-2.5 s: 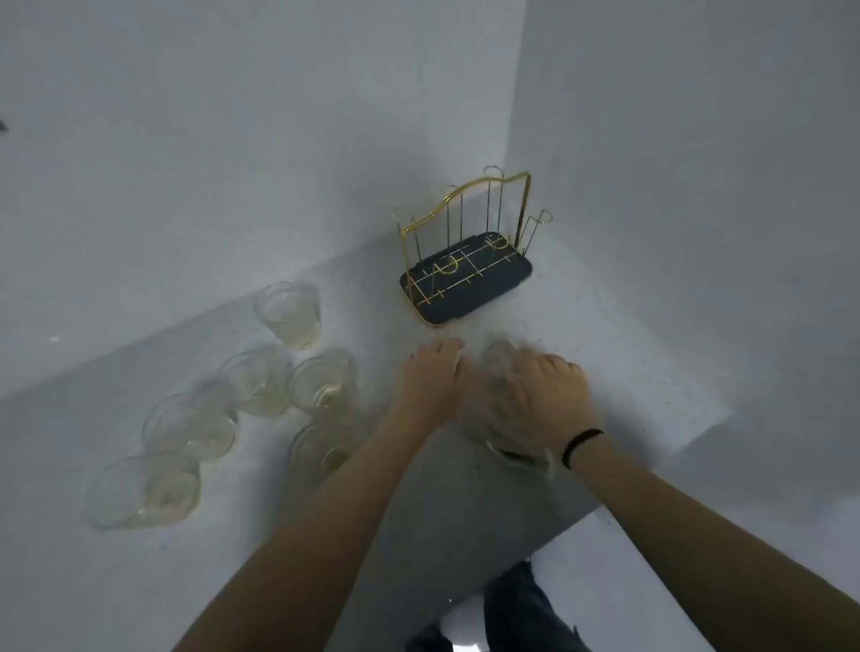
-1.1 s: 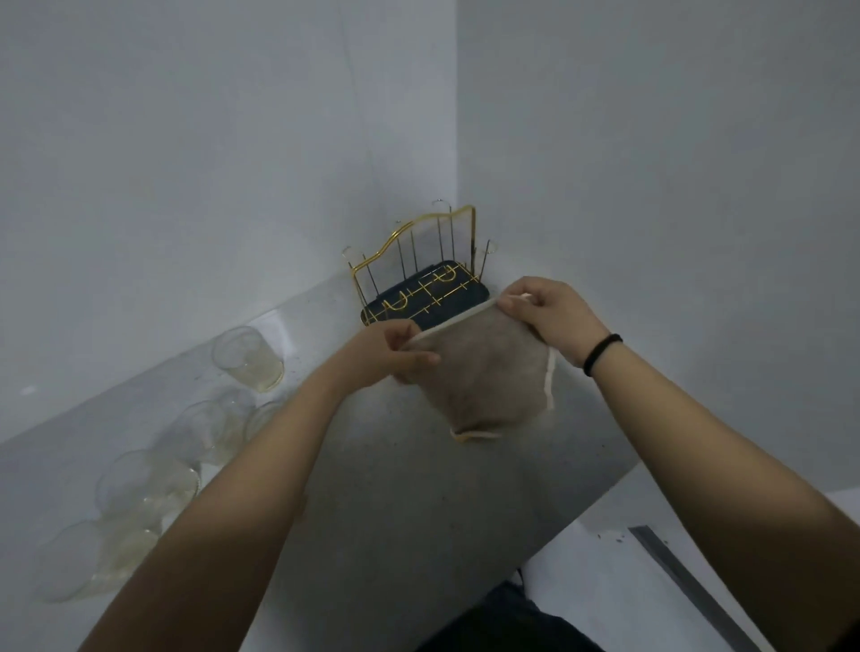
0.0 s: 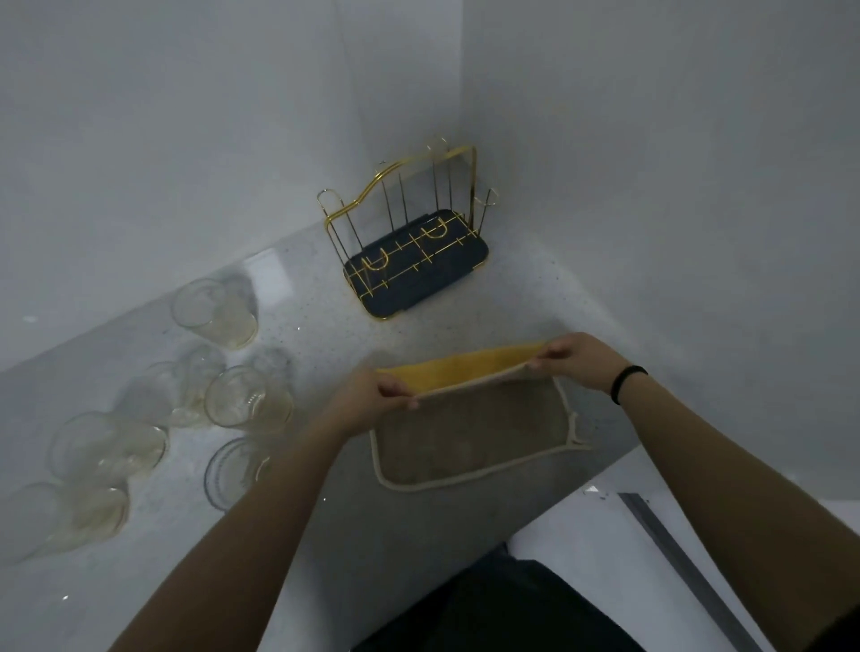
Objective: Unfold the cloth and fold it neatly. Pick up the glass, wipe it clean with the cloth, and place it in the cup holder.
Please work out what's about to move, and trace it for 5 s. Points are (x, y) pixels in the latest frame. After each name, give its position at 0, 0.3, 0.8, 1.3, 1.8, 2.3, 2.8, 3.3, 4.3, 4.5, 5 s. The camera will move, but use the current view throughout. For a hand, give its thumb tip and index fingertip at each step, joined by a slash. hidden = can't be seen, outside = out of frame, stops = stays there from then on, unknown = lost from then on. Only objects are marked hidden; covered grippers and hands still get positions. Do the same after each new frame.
yellow and brown cloth: (470, 417) (466, 419) (464, 425) (467, 428) (423, 412) (350, 476) (269, 528) (249, 531) (159, 496) (238, 486) (210, 536)
clear ribbed glass: (242, 475) (242, 475) (242, 475) (242, 475) (242, 475) (253, 473) (225, 490) (189, 426) (148, 393) (165, 418) (138, 438)
left hand: (417, 400)/(416, 399) (424, 451)/(421, 455) (425, 458)/(425, 458) (401, 414)/(384, 406) (342, 382)/(324, 377) (286, 487)/(206, 460) (224, 485)/(240, 451) (153, 418)/(219, 388) (94, 387)/(218, 381) (59, 393)/(188, 369) (65, 412)/(187, 383)
right hand: (526, 361)/(530, 368) (540, 420)/(545, 426) (529, 439)/(539, 436) (451, 399)/(455, 374) (385, 372)/(382, 386) (322, 418)/(331, 422) (280, 455)/(266, 455) (212, 383)/(198, 374) (100, 440)/(164, 371) (223, 368)/(224, 361) (192, 383)/(141, 412)

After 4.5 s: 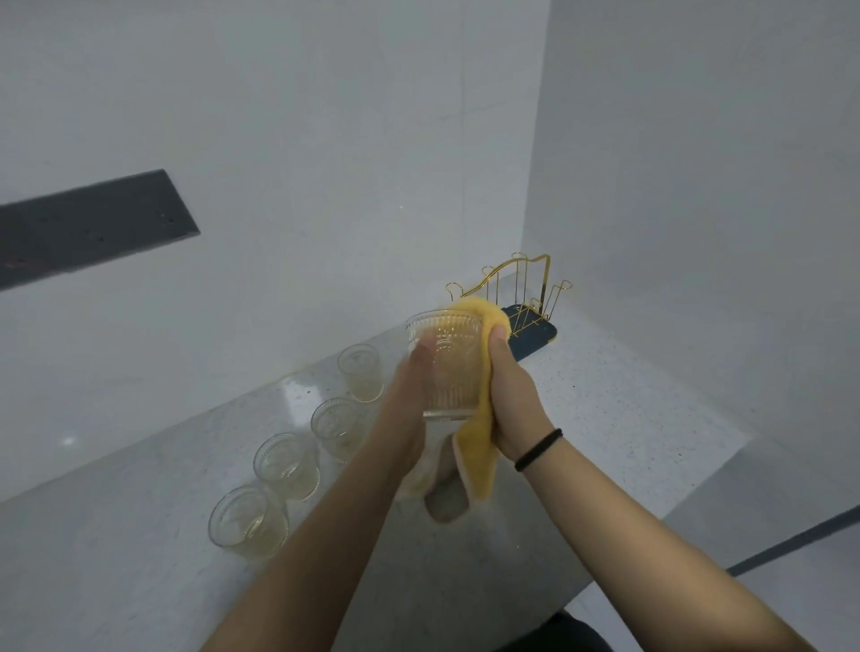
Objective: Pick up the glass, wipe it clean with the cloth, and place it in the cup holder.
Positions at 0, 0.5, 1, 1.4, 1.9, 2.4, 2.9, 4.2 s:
yellow and brown cloth: (477, 417) (489, 422) (472, 408) (475, 426) (483, 410) (477, 409) (480, 404) (515, 456)
clear ribbed glass: (446, 363) (446, 363) (439, 363) (437, 363) (447, 367) (448, 367) (448, 366) (478, 394)
left hand: (432, 324)/(450, 341) (455, 322)/(467, 338) (431, 328)/(465, 348) (453, 333)/(460, 342) (464, 330)/(458, 364) (461, 331)/(469, 374) (468, 338)/(470, 367) (487, 432)/(459, 369)
right hand: (494, 324)/(461, 343) (497, 320)/(454, 346) (477, 345)/(456, 351) (488, 332)/(458, 358) (490, 349)/(466, 351) (484, 353)/(473, 339) (490, 343)/(465, 350) (493, 430)/(443, 397)

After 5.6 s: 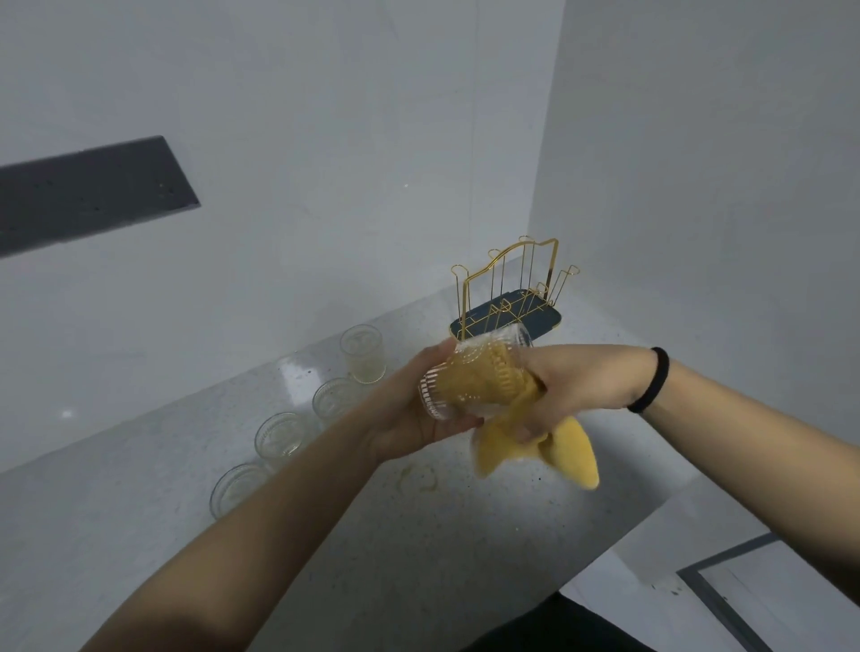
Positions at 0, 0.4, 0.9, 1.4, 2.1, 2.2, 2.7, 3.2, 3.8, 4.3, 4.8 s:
yellow and brown cloth: (517, 419) (500, 410) (506, 415) (532, 429) (507, 416) (509, 400) (513, 396) (516, 400) (524, 427) (504, 350) (493, 382)
clear ribbed glass: (476, 375) (470, 369) (474, 356) (494, 373) (477, 365) (479, 355) (481, 363) (484, 367) (468, 406) (428, 324) (441, 320)
left hand: (459, 348)/(483, 368) (451, 338)/(481, 364) (468, 346)/(486, 350) (490, 375)/(484, 356) (471, 347)/(484, 363) (483, 363)/(466, 338) (480, 382)/(464, 338) (479, 372)/(477, 349) (505, 417)/(510, 390) (449, 297)/(482, 311) (478, 297)/(461, 303)
right hand: (506, 440)/(463, 415) (475, 425)/(462, 384) (479, 402)/(455, 369) (519, 436)/(466, 402) (493, 416)/(477, 398) (493, 399)/(471, 377) (498, 407)/(470, 382) (501, 409)/(474, 396) (514, 445)/(505, 409) (503, 358)/(466, 355) (527, 333)/(473, 328)

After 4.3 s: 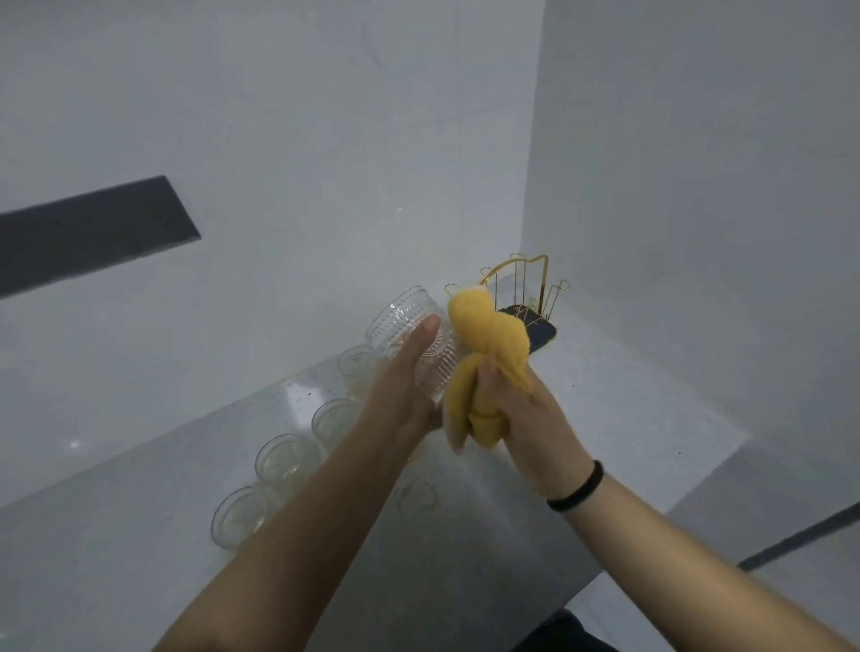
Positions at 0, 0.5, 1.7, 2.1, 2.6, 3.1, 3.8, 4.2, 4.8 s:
yellow and brown cloth: (485, 366) (480, 397) (495, 401) (501, 384) (510, 380) (512, 365) (521, 351) (536, 305) (534, 262)
clear ribbed glass: (417, 343) (429, 338) (437, 357) (459, 417) (464, 372) (467, 367) (475, 351) (497, 316) (478, 273)
left hand: (435, 316)/(468, 328) (461, 316)/(449, 322) (483, 354)/(468, 353) (480, 396)/(494, 400) (479, 382)/(472, 372) (451, 349)/(481, 362) (483, 342)/(479, 343) (491, 310)/(491, 313) (470, 260)/(459, 272)
right hand: (481, 373)/(452, 372) (509, 349)/(460, 345) (534, 332)/(477, 346) (490, 331)/(482, 370) (509, 300)/(522, 352) (519, 306)/(525, 354) (533, 288)/(539, 333) (544, 252)/(545, 291) (535, 227)/(536, 244)

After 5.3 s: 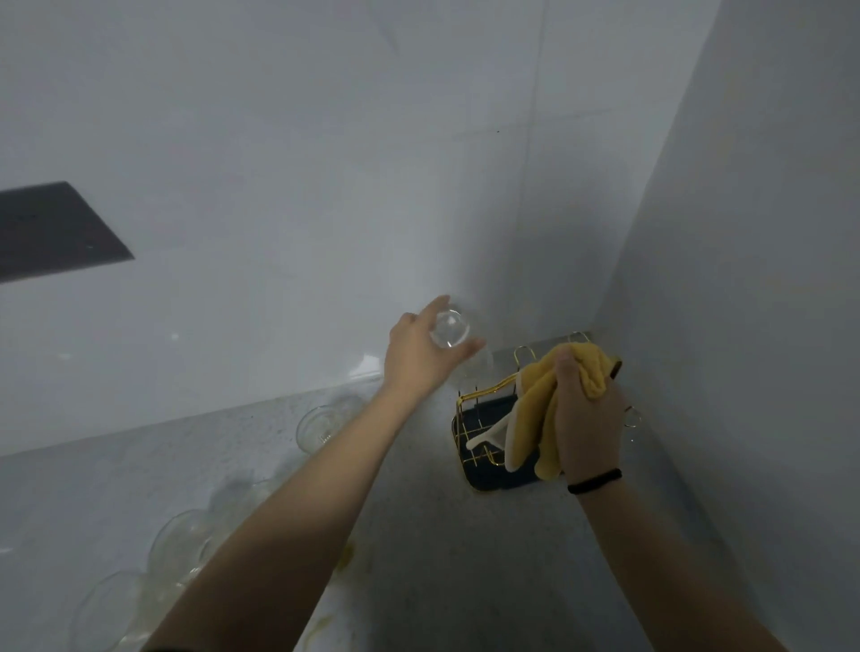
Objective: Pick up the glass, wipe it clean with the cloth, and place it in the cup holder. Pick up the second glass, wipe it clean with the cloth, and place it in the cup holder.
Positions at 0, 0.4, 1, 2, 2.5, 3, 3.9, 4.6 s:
yellow and brown cloth: (548, 401) (549, 402) (548, 404) (423, 559) (381, 589) (292, 624) outside outside
clear ribbed glass: (460, 344) (476, 376) (474, 378) (434, 412) stops
clear ribbed glass: hidden hidden hidden (337, 538) (316, 571) (238, 628) (194, 631) outside
left hand: (484, 335)/(445, 291) (500, 374)/(479, 334) (484, 355)/(483, 345) (361, 582)/(338, 490) (325, 576)/(302, 477) (241, 603)/(308, 537) (181, 606)/(279, 530) outside/(280, 586)
right hand: (567, 347)/(561, 376) (572, 353)/(566, 383) (569, 358)/(563, 388) (439, 505)/(428, 514) (358, 570)/(371, 550) (277, 622)/(299, 550) outside/(211, 613) (300, 625)/(229, 650)

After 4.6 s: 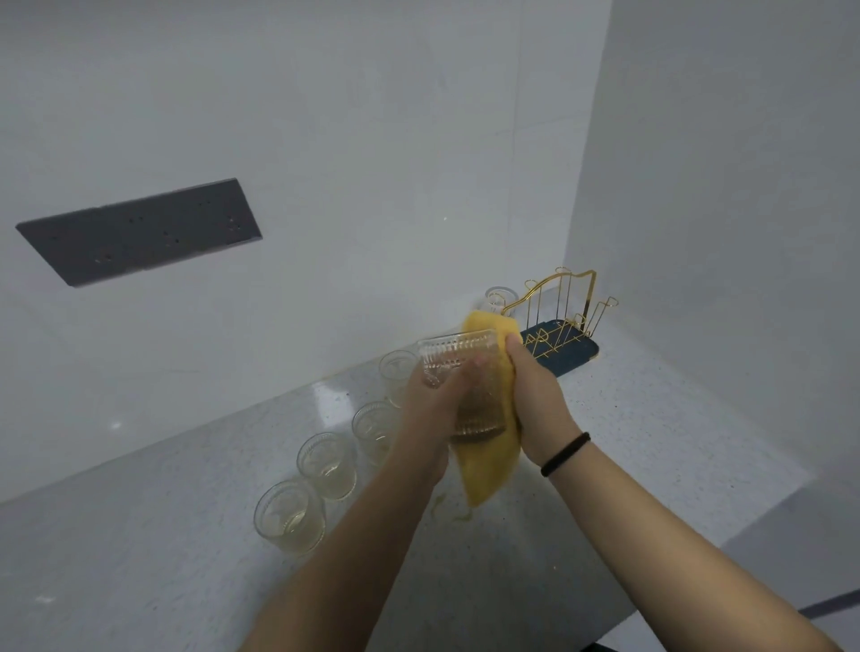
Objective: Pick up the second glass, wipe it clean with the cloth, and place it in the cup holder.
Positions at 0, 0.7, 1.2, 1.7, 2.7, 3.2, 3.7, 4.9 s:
yellow and brown cloth: (494, 410) (494, 374) (495, 422) (502, 407) (502, 395) (501, 401) (503, 370) (518, 440)
clear ribbed glass: (462, 386) (449, 370) (460, 374) (463, 378) (467, 368) (460, 369) (459, 400) (492, 419)
left hand: (483, 357)/(472, 355) (487, 335)/(464, 362) (450, 333)/(472, 349) (492, 348)/(474, 339) (487, 337)/(471, 334) (486, 349)/(487, 344) (486, 394)/(485, 379) (500, 395)/(496, 400)
right hand: (513, 327)/(478, 352) (502, 346)/(471, 353) (513, 332)/(474, 363) (516, 323)/(481, 347) (521, 320)/(480, 346) (515, 320)/(482, 343) (491, 323)/(467, 362) (503, 475)/(470, 442)

